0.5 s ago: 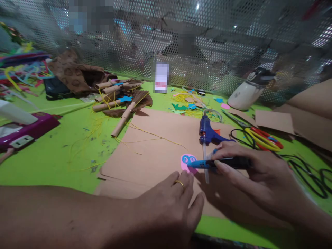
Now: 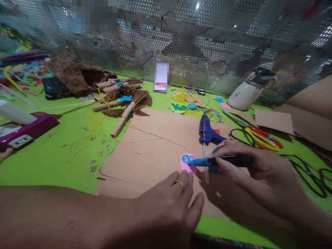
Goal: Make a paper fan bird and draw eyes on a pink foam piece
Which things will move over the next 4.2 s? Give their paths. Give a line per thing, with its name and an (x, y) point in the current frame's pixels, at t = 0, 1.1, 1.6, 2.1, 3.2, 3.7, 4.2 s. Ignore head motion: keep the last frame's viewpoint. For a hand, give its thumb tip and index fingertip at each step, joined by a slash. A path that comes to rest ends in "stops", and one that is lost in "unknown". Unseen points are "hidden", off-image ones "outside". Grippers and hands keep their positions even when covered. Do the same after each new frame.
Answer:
black pen with blue paint-covered tip: (222, 162) (229, 160) (253, 150) (275, 142) hidden hidden hidden
left hand: (196, 226)/(202, 192) (197, 229)/(202, 193) (193, 219)/(200, 193) (194, 226)/(200, 192) (186, 203)/(199, 193) (191, 208)/(200, 192) (196, 208)/(199, 191)
right hand: (222, 161)/(220, 165) (226, 159)/(225, 159) unknown

